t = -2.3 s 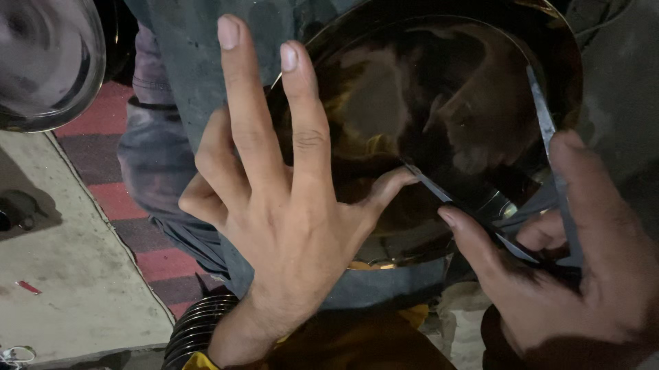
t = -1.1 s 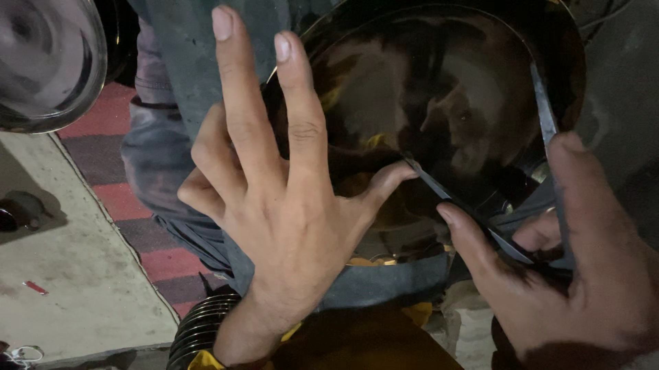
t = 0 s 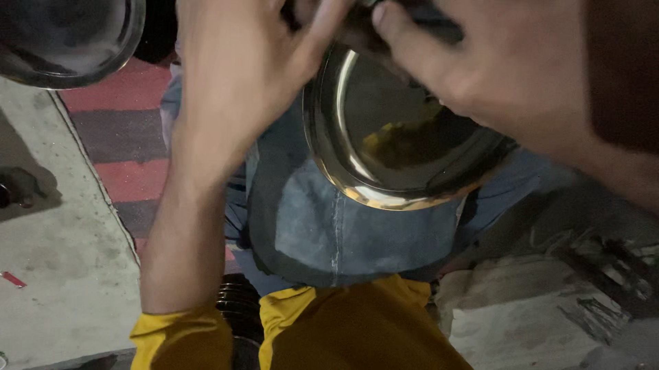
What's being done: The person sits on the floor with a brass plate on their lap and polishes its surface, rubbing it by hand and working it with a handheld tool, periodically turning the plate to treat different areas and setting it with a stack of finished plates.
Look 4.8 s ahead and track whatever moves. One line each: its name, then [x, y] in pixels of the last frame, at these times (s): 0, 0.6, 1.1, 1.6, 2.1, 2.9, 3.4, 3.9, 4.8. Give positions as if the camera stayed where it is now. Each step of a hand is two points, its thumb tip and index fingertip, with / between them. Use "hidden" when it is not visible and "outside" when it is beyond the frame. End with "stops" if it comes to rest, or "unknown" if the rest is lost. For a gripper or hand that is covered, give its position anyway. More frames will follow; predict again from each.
round brass plate: [417, 98] [425, 97] [418, 104] [412, 105] [419, 110] [419, 111] [422, 117] [425, 124] [421, 113]
metal divider compass: [422, 15] outside [467, 28] [451, 115] hidden hidden hidden hidden [459, 166]
left hand: [332, 4]/[306, 23] [355, 5]/outside [333, 86]/[304, 87] [306, 158]/[288, 183] [343, 53]/[308, 80] [322, 105]/[290, 138] unknown
right hand: [431, 72]/[416, 35] [463, 98]/outside [449, 119]/outside [440, 131]/outside [442, 134]/[450, 4] [443, 144]/[455, 12] [444, 151]/[464, 29] [449, 148]/[505, 38] [503, 193]/[516, 172]

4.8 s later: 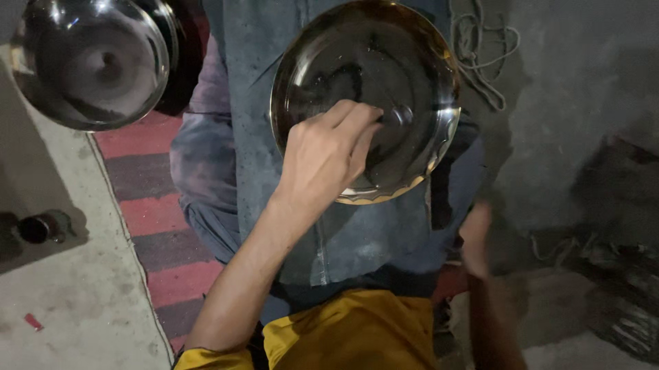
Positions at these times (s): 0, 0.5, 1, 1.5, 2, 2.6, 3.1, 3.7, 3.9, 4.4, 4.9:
round brass plate: [366, 103] [366, 103] [366, 103] [366, 103] [366, 103] [218, 103] [74, 69] [102, 27] stops
round brass plate: hidden hidden hidden hidden hidden hidden hidden outside outside outside [331, 117]
metal divider compass: [377, 115] [377, 103] [380, 103] [342, 96] [444, 179] [503, 139] [508, 120] [505, 117] [505, 115] [522, 123] [470, 180]
wooden mallet stick: hidden hidden [512, 95] [483, 206] hidden hidden hidden hidden hidden hidden hidden
left hand: [376, 126]/[376, 114] [377, 125]/[373, 114] [374, 126]/[371, 119] [352, 111]/[360, 89] [410, 189]/[407, 185] [92, 106]/[101, 115] outside [150, 326]/[140, 308] outside [113, 366]/[98, 360] [171, 134]/[153, 109]
right hand: [461, 168]/[472, 153] [474, 197]/[483, 190] [573, 158]/[641, 151] [482, 172]/[490, 174] [464, 169]/[449, 170] [485, 131]/[502, 80] [469, 106]/[488, 70] [496, 97]/[488, 74] [489, 92]/[484, 80] [501, 104]/[498, 92] [423, 185]/[463, 178]

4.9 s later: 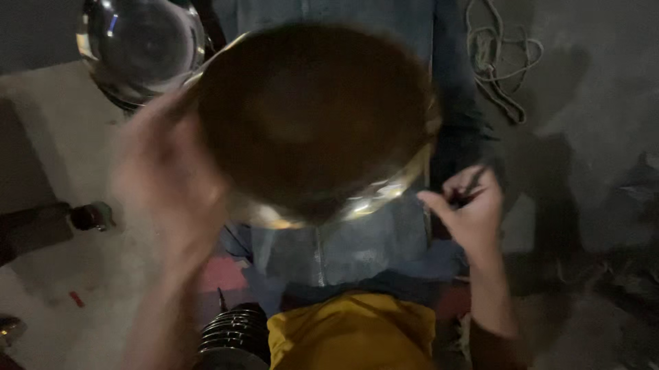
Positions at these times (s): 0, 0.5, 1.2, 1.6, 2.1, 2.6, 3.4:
round brass plate: [314, 125] [364, 93] [375, 99] stops
metal divider compass: [468, 190] [519, 145] [443, 121] [433, 117] [412, 120] [360, 43] [334, 37]
left hand: [180, 137]/[166, 116] [345, 121]/[280, 43] [361, 120]/[292, 46] [363, 120]/[293, 47] [357, 119]/[304, 48] [354, 127]/[356, 99] [361, 122]/[350, 100]
right hand: [422, 193]/[461, 188] [469, 162]/[511, 139] [405, 144]/[435, 68] [405, 145]/[431, 71] [394, 143]/[409, 68] [383, 54]/[374, 31] [359, 54]/[366, 33]

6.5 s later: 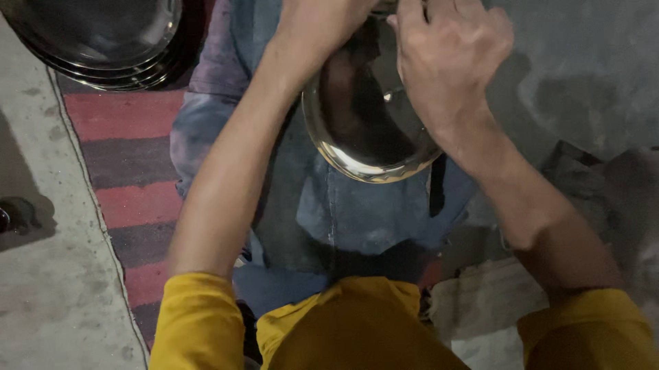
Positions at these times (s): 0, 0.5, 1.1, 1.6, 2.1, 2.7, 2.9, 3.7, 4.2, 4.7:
round brass plate: hidden [384, 92] [379, 102] [377, 97] [104, 71] [95, 5] [119, 28] stops
round brass plate: hidden hidden hidden hidden [231, 355] [231, 355] [231, 355] outside [221, 319] [422, 71]
metal divider compass: [396, 92] [400, 91] [406, 99] [534, 84] [549, 117] [548, 121] [504, 152] [463, 201] [495, 184] [513, 130]
right hand: [398, 11]/[419, 1] [402, 20]/[423, 6] [414, 32]/[436, 24] [527, 37]/[515, 49] [580, 92]/[545, 107] [577, 93]/[544, 97] [465, 157]/[491, 148] [428, 201]/[456, 201] [460, 174]/[487, 174] [475, 128]/[492, 124]

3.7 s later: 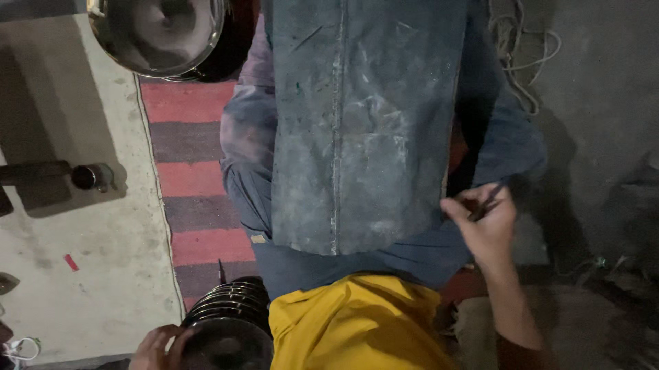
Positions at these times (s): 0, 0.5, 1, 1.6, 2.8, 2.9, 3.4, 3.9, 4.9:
round brass plate: [227, 346] [188, 259] [412, 51] [416, 20] [410, 23] [410, 21] [410, 23] [410, 26] [386, 38]
metal divider compass: [486, 202] [518, 184] [538, 122] [529, 116] [488, 108] [489, 108] [488, 108] [484, 99] [411, 64]
left hand: [195, 318]/[180, 308] [115, 280]/[104, 266] [321, 57]/[312, 55] [395, 80]/outside [400, 99]/[343, 14] [401, 95]/[345, 10] [400, 98]/[344, 11] [398, 103]/[343, 16] unknown
right hand: [447, 200]/[478, 201] [477, 170]/[510, 173] [492, 118]/[516, 115] [481, 129]/[545, 73] [463, 129]/[487, 60] [465, 126]/[491, 56] [443, 136]/[477, 56] [444, 117]/[486, 47] [387, 77]/[363, 64]

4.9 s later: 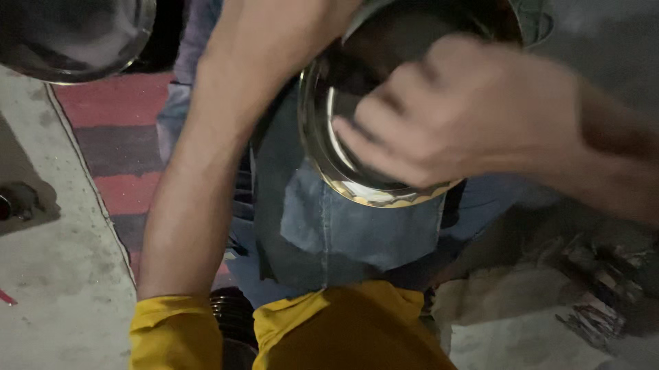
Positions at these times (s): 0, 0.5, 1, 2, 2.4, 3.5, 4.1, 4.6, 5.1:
round brass plate: [407, 97] [404, 95] [404, 92] [404, 85] [404, 82] [302, 94] outside outside outside
metal divider compass: [424, 100] [380, 76] [386, 83] hidden hidden [559, 144] [545, 143] [535, 138] [535, 142]
right hand: [394, 116]/[363, 98] [421, 99]/[363, 24] [423, 99]/[378, 16] [422, 102]/outside [420, 108]/[431, 0] [528, 122]/[591, 97] [512, 122]/[558, 122] [510, 124]/[549, 119] [510, 128]/[549, 120]

